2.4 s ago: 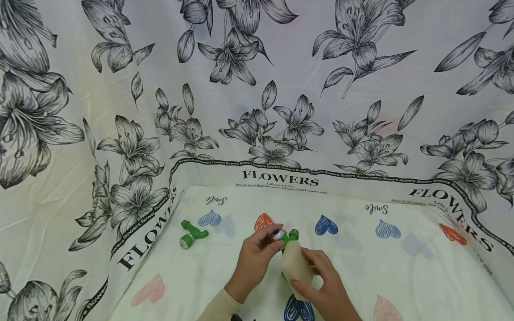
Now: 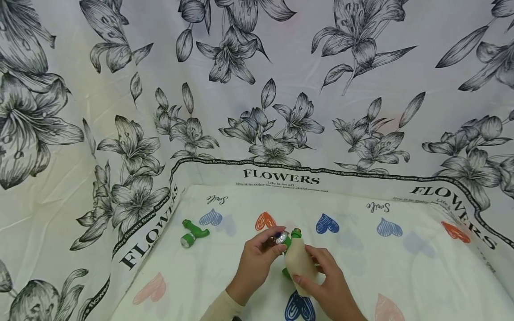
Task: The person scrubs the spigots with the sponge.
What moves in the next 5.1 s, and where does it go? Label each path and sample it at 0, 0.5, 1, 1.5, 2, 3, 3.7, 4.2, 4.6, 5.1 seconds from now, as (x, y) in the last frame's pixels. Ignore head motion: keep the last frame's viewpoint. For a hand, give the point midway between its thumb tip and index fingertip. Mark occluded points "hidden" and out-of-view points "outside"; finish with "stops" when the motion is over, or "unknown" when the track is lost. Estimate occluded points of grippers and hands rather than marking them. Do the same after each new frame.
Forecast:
green plastic spigot: (288, 239) (293, 252) (291, 250) (284, 239) (291, 246) (295, 253) (291, 249) (286, 246) (287, 246) (293, 253)
beige sponge: (300, 264) (311, 255) (309, 257) (297, 266) (312, 258) (321, 246) (311, 255) (304, 264) (307, 260) (317, 250)
left hand: (281, 238) (287, 245) (286, 243) (277, 237) (276, 242) (281, 249) (278, 245) (275, 242) (274, 243) (277, 248)
right hand: (291, 260) (304, 250) (302, 252) (291, 262) (305, 255) (316, 243) (304, 252) (298, 261) (300, 256) (310, 246)

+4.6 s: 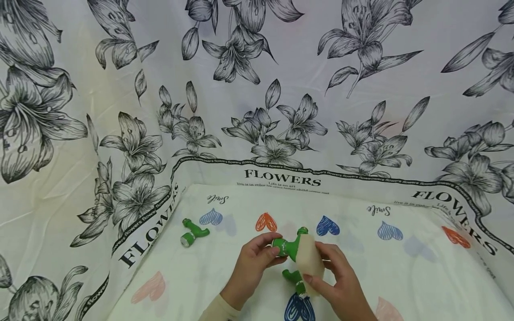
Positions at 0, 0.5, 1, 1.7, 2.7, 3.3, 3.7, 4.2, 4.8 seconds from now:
green plastic spigot: (289, 247) (295, 254) (296, 255) (291, 252) (299, 256) (294, 251) (296, 252) (293, 252) (301, 259)
beige sponge: (309, 262) (319, 252) (319, 252) (310, 259) (322, 248) (314, 255) (315, 256) (305, 260) (320, 248)
left hand: (276, 244) (280, 249) (281, 251) (277, 246) (282, 252) (280, 248) (283, 254) (291, 261) (295, 269)
right hand: (302, 257) (312, 248) (312, 248) (304, 255) (316, 243) (308, 251) (308, 251) (298, 255) (312, 244)

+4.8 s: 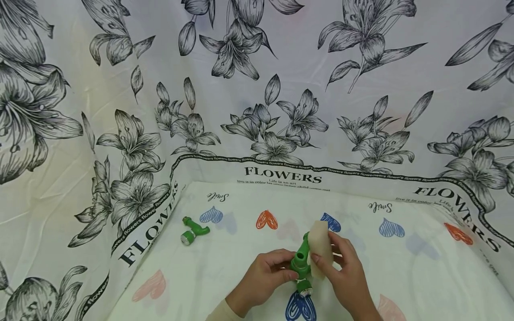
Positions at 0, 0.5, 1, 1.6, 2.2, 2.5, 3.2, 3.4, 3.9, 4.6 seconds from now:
green plastic spigot: (301, 258) (298, 256) (291, 245) (297, 254) (301, 258) (298, 255) (288, 243) (290, 247) (299, 255) (287, 239)
beige sponge: (320, 246) (314, 251) (303, 259) (313, 255) (320, 248) (315, 252) (301, 259) (306, 255) (320, 247) (300, 263)
left hand: (296, 268) (294, 264) (290, 257) (295, 263) (296, 267) (295, 263) (288, 255) (289, 257) (294, 266) (286, 251)
right hand: (313, 243) (307, 245) (296, 254) (304, 250) (312, 244) (308, 247) (295, 255) (299, 252) (312, 244) (294, 258)

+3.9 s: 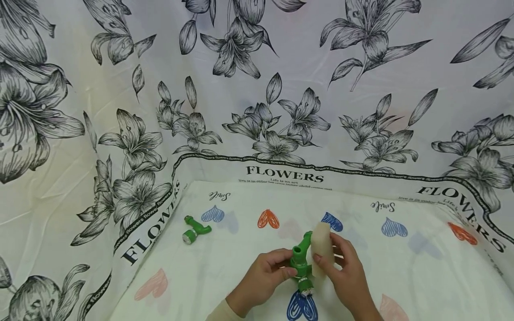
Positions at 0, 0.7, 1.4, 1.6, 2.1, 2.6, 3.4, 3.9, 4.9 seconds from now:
green plastic spigot: (300, 255) (288, 238) (289, 240) (288, 238) (288, 238) (288, 238) (287, 238) (286, 237) (294, 245)
beige sponge: (322, 247) (301, 263) (304, 262) (307, 257) (310, 255) (302, 260) (310, 259) (301, 264) (308, 264)
left hand: (295, 266) (287, 250) (285, 253) (285, 251) (284, 248) (284, 250) (281, 246) (281, 248) (287, 254)
right hand: (314, 243) (295, 258) (298, 259) (301, 257) (304, 256) (294, 260) (303, 257) (294, 263) (300, 255)

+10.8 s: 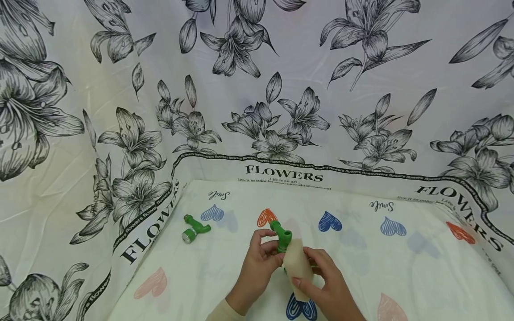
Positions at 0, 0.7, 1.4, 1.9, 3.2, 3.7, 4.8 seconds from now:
green plastic spigot: (283, 237) (287, 247) (280, 245) (278, 242) (279, 240) (280, 243) (283, 245)
beige sponge: (297, 267) (305, 262) (302, 264) (296, 258) (298, 256) (304, 255) (308, 254)
left hand: (277, 244) (286, 253) (279, 243) (275, 240) (273, 238) (275, 240) (278, 243)
right hand: (289, 261) (297, 256) (295, 261) (293, 260) (291, 257) (296, 252) (302, 249)

